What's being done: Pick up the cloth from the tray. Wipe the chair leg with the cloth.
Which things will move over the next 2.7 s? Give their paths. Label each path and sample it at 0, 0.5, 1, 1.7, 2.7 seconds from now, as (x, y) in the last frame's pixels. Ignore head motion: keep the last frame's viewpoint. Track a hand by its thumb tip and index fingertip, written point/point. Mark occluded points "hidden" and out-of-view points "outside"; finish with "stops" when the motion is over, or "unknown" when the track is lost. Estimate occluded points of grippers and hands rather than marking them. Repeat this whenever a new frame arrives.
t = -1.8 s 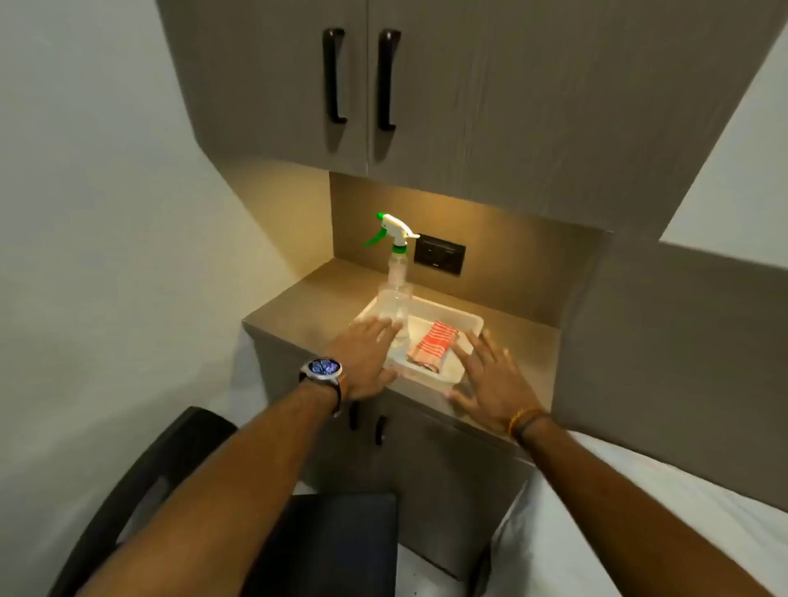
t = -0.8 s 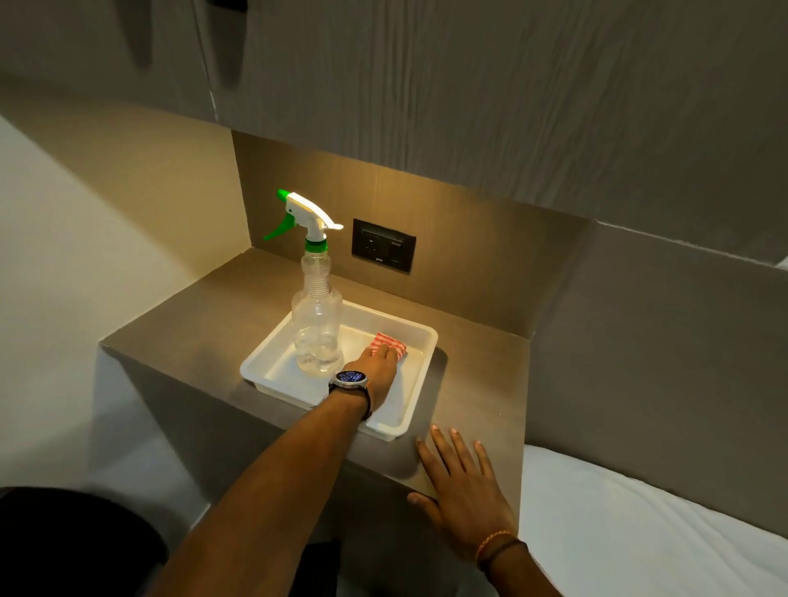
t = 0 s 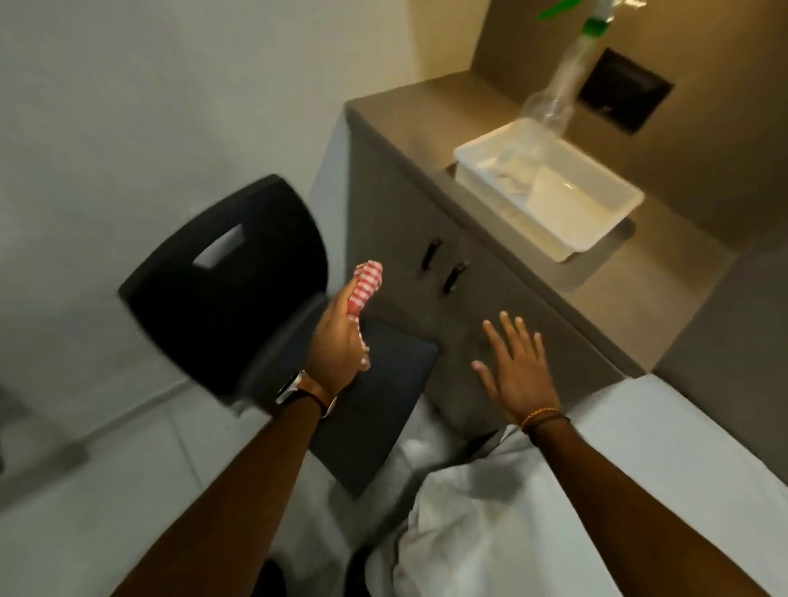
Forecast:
red and white checked cloth: (363, 292) (271, 512) (347, 506) (351, 497) (351, 494)
left hand: (356, 319)/(369, 278) (280, 506)/(270, 486) (341, 503)/(337, 488) (328, 485)/(351, 479) (332, 486)/(353, 483)
right hand: (476, 359)/(488, 324) (344, 466)/(340, 435) (339, 448)/(334, 422) (339, 452)/(334, 423) (339, 455)/(333, 425)

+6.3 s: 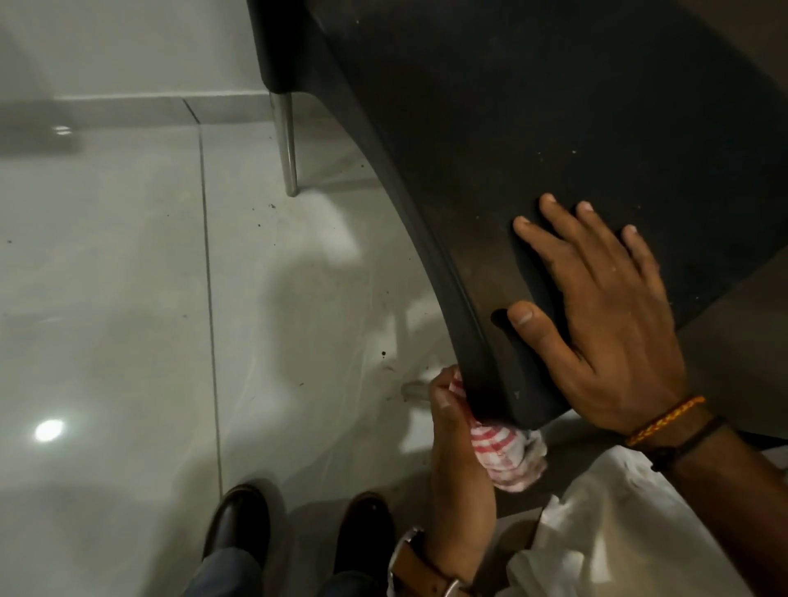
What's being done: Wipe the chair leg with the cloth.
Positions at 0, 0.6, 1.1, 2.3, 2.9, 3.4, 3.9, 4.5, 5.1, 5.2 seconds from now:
red and white checked cloth: (497, 443) (424, 389) (402, 378) (293, 147) (284, 107) (291, 176) (286, 102) (293, 173) (288, 140) (291, 158)
left hand: (446, 388)/(476, 368) (412, 369)/(429, 370) (386, 355)/(407, 359) (262, 104)/(302, 145) (252, 65)/(295, 80) (280, 148)/(302, 170) (253, 74)/(271, 75) (285, 152)/(297, 167) (274, 117)/(288, 131) (285, 135)/(295, 151)
right hand: (516, 295)/(524, 222) (512, 302)/(523, 222) (461, 253)/(476, 177) (300, 61)/(357, 10) (298, 70)/(355, 8) (298, 82)/outside (292, 71)/outside (294, 83)/outside (288, 74)/outside (289, 73)/outside

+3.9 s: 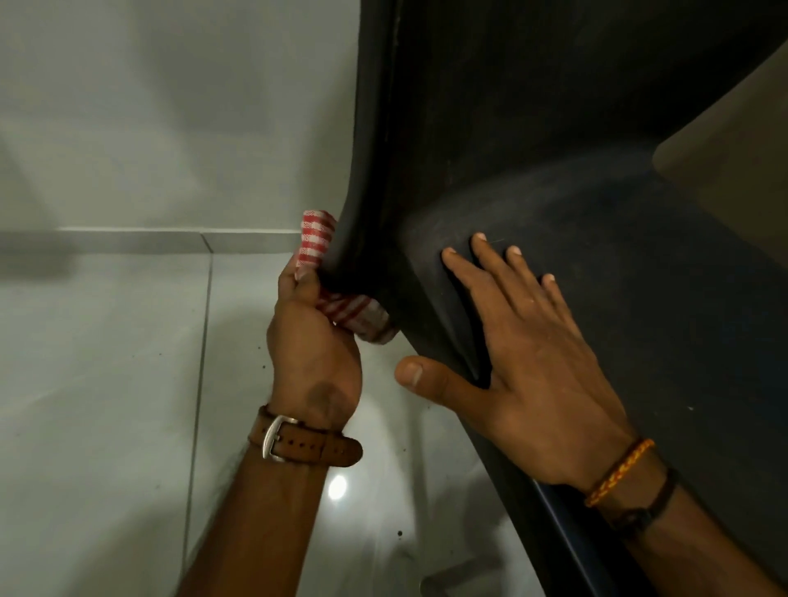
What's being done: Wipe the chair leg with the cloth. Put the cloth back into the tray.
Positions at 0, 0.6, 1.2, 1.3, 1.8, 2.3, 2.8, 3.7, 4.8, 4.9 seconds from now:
red and white checked cloth: (337, 295) (312, 320) (322, 309) (317, 316) (314, 316) (316, 319) (317, 319) (161, 325) hidden hidden
left hand: (308, 273)/(322, 263) (306, 300)/(316, 313) (311, 288)/(321, 296) (315, 295)/(321, 306) (304, 307)/(307, 305) (312, 293)/(317, 299) (310, 294)/(314, 300) (144, 274)/(158, 282) unknown

